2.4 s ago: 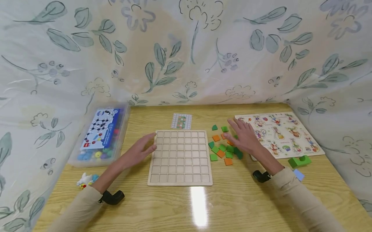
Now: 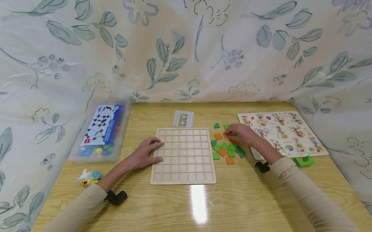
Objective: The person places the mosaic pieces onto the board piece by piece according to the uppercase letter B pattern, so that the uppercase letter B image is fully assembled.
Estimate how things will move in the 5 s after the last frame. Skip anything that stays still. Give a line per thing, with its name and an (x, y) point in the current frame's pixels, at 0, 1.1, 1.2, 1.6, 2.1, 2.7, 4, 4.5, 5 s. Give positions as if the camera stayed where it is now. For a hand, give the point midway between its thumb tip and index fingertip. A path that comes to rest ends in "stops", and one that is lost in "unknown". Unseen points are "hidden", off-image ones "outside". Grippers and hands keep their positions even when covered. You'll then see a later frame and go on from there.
orange square tile: (226, 135) (225, 134) (225, 134) (224, 132) (217, 133) (205, 134) (177, 137) stops
right hand: (228, 137) (227, 136) (228, 136) (227, 134) (220, 135) (206, 136) (176, 138) stops

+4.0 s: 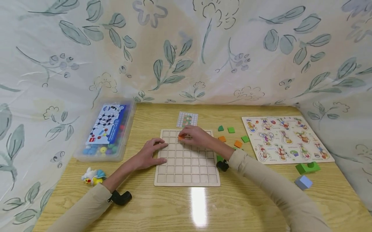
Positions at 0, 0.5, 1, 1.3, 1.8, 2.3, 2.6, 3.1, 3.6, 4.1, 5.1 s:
right hand: (181, 140) (178, 141) (179, 141) (179, 142) (179, 142) (179, 143) (179, 143) (198, 139) (227, 142) (232, 142) (229, 146)

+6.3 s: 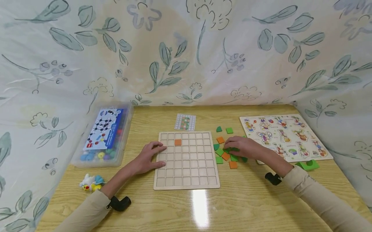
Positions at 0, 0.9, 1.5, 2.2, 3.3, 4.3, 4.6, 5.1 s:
light green square tile: (227, 150) (225, 145) (208, 142) (185, 139) stops
right hand: (228, 153) (226, 147) (208, 144) (186, 141) (186, 144) (221, 127) (223, 137) (219, 144)

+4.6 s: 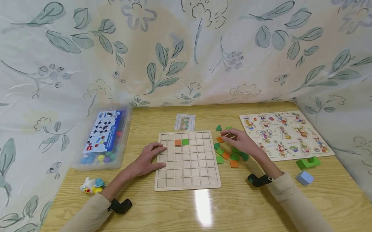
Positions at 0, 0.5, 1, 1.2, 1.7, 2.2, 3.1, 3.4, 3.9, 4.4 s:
right hand: (223, 136) (219, 143) (217, 146) (217, 146) (216, 148) (217, 148) (218, 145) (218, 145) (218, 147) (214, 143)

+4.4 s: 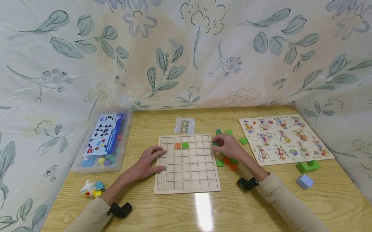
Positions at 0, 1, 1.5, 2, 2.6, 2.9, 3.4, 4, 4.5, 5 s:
dark green quarter-circle tile: (216, 144) (192, 143) stops
right hand: (214, 146) (191, 145) (190, 146) (190, 146) (194, 145) (208, 144) (224, 142) (229, 141) (232, 142) (234, 143)

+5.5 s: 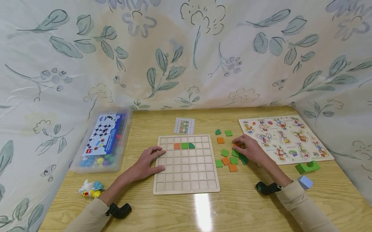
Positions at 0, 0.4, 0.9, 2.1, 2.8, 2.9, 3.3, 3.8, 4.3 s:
orange square tile: (239, 145) (239, 145) (236, 146) (235, 147) (203, 148) (198, 150) (192, 150) stops
right hand: (235, 146) (234, 147) (234, 147) (235, 148) (202, 152) (198, 152) (192, 152) stops

